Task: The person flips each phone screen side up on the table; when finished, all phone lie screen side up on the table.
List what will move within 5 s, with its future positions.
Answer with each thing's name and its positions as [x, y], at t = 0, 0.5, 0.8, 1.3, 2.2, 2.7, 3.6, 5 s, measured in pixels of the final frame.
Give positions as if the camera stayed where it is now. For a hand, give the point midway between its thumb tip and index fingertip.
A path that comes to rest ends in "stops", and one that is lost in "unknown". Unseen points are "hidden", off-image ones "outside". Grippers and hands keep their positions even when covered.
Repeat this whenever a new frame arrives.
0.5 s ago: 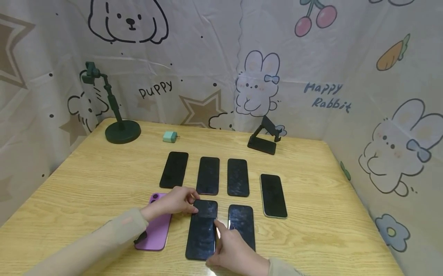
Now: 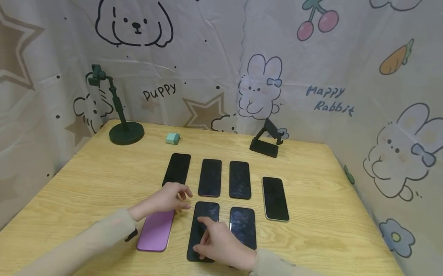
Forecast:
purple phone: [157, 225] [157, 225] [157, 225] [157, 225] [158, 223] [158, 223] [160, 222] [167, 216]
left hand: [192, 201] [176, 200] [165, 198] [164, 199] [164, 200] [163, 200] [162, 197] [172, 189]
right hand: [194, 231] [170, 238] [168, 236] [166, 234] [168, 231] [167, 231] [163, 227] [165, 226]

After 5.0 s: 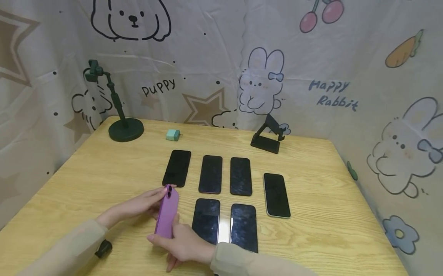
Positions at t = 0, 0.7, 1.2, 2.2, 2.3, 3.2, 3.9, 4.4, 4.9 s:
purple phone: [167, 215] [166, 217] [165, 218] [164, 220] [165, 220] [163, 221] [160, 221] stops
left hand: [172, 187] [172, 188] [170, 191] [167, 197] [166, 197] stops
right hand: [165, 223] [163, 225] [160, 234] [170, 240] [172, 240] [171, 242] [171, 233] stops

